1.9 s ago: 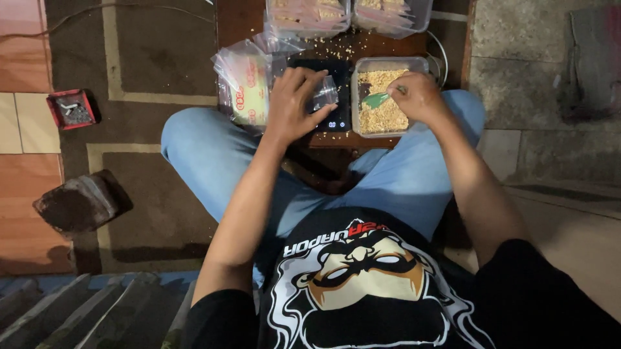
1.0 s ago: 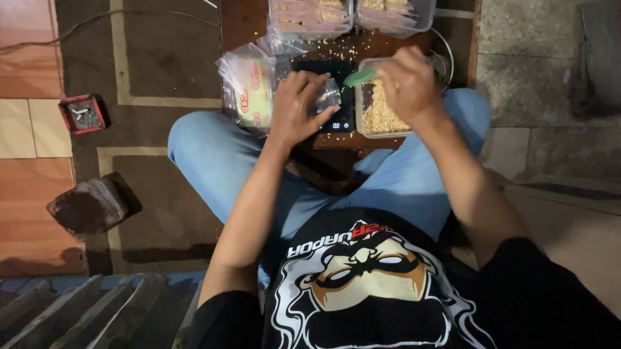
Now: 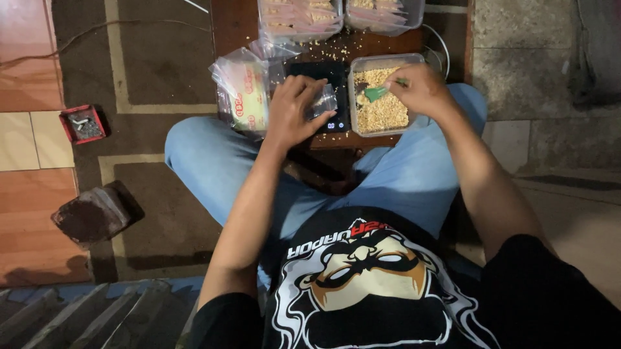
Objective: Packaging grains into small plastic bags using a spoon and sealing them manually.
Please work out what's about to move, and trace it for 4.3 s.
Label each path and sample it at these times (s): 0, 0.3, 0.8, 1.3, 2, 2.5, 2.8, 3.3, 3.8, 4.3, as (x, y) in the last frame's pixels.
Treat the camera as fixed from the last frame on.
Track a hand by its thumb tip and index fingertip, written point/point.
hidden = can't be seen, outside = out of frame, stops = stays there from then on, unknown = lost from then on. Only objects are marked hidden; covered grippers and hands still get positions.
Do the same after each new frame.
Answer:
green plastic spoon: (376, 93) (338, 96) (371, 76) (375, 102) (365, 89) (368, 73) (376, 82) (374, 107) (381, 99) (360, 90)
right hand: (390, 89)/(387, 89) (355, 87)/(351, 86) (386, 71)/(382, 69) (385, 95)/(386, 99) (380, 83)/(378, 83) (384, 67)/(382, 68) (395, 80)/(390, 80) (383, 101)/(381, 103) (393, 94)/(391, 94) (374, 83)/(372, 84)

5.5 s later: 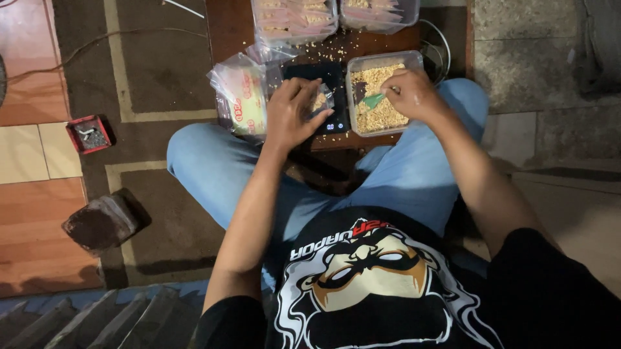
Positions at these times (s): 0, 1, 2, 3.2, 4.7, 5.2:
green plastic spoon: (375, 100) (374, 73) (376, 86) (374, 105) (372, 106) (366, 87)
right hand: (385, 92)/(384, 93) (392, 66)/(387, 65) (389, 77)/(386, 79) (388, 96)/(386, 98) (387, 99)/(383, 99) (387, 83)/(383, 82)

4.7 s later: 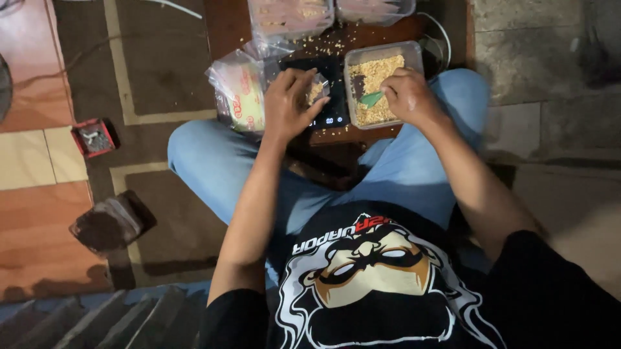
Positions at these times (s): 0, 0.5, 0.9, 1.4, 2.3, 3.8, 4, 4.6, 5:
green plastic spoon: (372, 98) (365, 78) (341, 86) (372, 91) (356, 69) (337, 70) (362, 58) (363, 95) (365, 80)
small clear plastic bag: (317, 89) (324, 95) (321, 98) (312, 56) (321, 68) (321, 74) (320, 70) (320, 72) (321, 77)
left hand: (327, 98)/(317, 71) (336, 106)/(326, 80) (333, 109)/(323, 83) (322, 69)/(319, 41) (326, 83)/(324, 57) (333, 84)/(328, 60) (330, 80)/(328, 56) (327, 82)/(326, 57) (329, 88)/(327, 64)
right hand: (387, 90)/(382, 90) (386, 73)/(382, 73) (359, 76)/(360, 80) (380, 84)/(384, 88) (375, 64)/(371, 63) (356, 61)/(352, 64) (382, 54)/(377, 54) (380, 89)/(374, 87) (383, 77)/(377, 76)

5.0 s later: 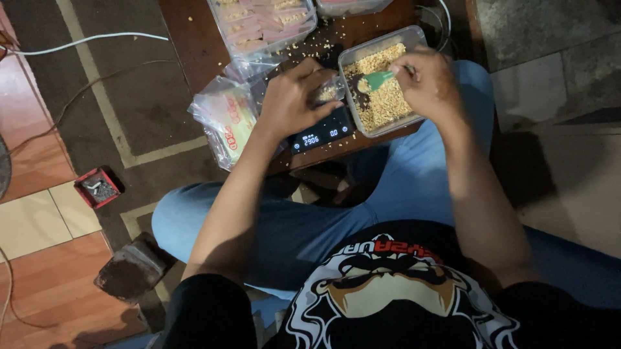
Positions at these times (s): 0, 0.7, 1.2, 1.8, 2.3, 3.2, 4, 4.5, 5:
green plastic spoon: (376, 79) (367, 106) (379, 87) (366, 69) (374, 103) (381, 81) (360, 89) (377, 96) (376, 82)
right hand: (397, 72)/(390, 72) (383, 91)/(384, 100) (397, 81)/(390, 79) (392, 57)/(384, 59) (383, 93)/(381, 99) (398, 74)/(392, 75) (378, 78)/(371, 80) (391, 85)/(383, 85) (395, 70)/(387, 71)

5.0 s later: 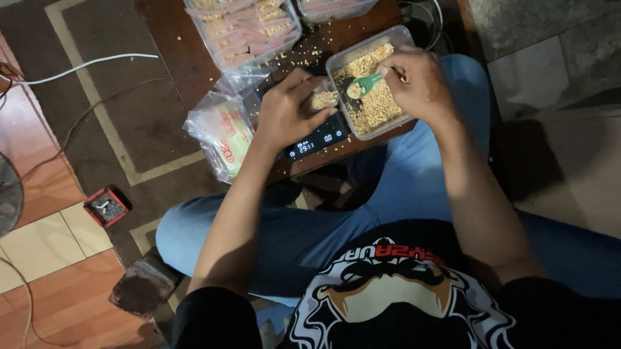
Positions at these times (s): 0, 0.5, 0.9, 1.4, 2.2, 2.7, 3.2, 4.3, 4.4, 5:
green plastic spoon: (367, 83) (341, 87) (367, 70) (338, 86) (378, 71) (370, 79) (358, 104) (342, 86) (343, 83) (314, 147)
small clear plastic bag: (324, 98) (321, 101) (319, 93) (323, 98) (348, 82) (346, 79) (324, 84) (322, 98) (322, 97) (305, 80)
left hand: (334, 108)/(324, 81) (333, 111)/(327, 86) (331, 102)/(323, 75) (335, 108)/(326, 76) (351, 96)/(347, 61) (353, 90)/(347, 65) (335, 95)/(328, 64) (333, 110)/(328, 79) (332, 109)/(327, 78) (315, 90)/(304, 60)
right hand: (385, 71)/(377, 72) (361, 75)/(356, 78) (388, 68)/(383, 59) (357, 76)/(351, 75) (403, 63)/(399, 63) (395, 71)/(390, 69) (376, 93)/(369, 95) (363, 78)/(356, 76) (367, 74)/(361, 72) (330, 144)/(326, 142)

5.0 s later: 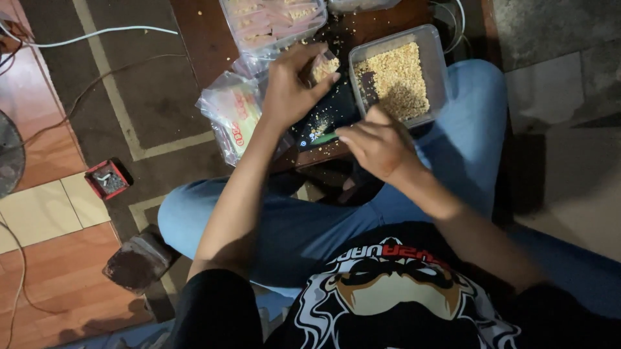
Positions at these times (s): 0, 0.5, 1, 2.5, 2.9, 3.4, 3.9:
green plastic spoon: (326, 138) (329, 124) (329, 124) (384, 108) (392, 88) (353, 82) (383, 83)
small clear plastic bag: (324, 67) (325, 67) (323, 68) (335, 83) (337, 86) (338, 88) (336, 78)
left hand: (334, 78)/(326, 45) (334, 79)/(325, 46) (334, 76)/(325, 45) (342, 95)/(338, 64) (342, 98)/(340, 66) (348, 98)/(345, 64) (344, 89)/(337, 56)
right hand: (342, 135)/(339, 133) (347, 124)/(344, 124) (348, 122)/(346, 124) (400, 101)/(390, 99) (414, 82)/(407, 78) (378, 74)/(371, 72) (399, 71)/(388, 79)

